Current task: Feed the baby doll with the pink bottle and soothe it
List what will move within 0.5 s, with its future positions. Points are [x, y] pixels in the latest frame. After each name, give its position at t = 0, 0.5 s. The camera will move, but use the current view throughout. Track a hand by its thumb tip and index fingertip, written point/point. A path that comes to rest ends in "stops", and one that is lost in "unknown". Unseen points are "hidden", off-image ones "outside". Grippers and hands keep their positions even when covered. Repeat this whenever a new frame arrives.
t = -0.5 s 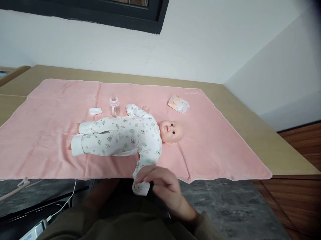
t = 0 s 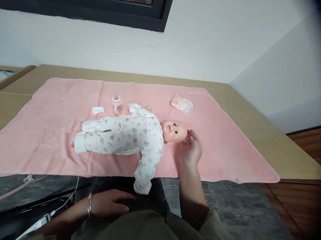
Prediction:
left hand: [130, 211]/[140, 200] [130, 167]/[138, 149]
right hand: [191, 137]/[191, 131] [183, 131]/[174, 126]

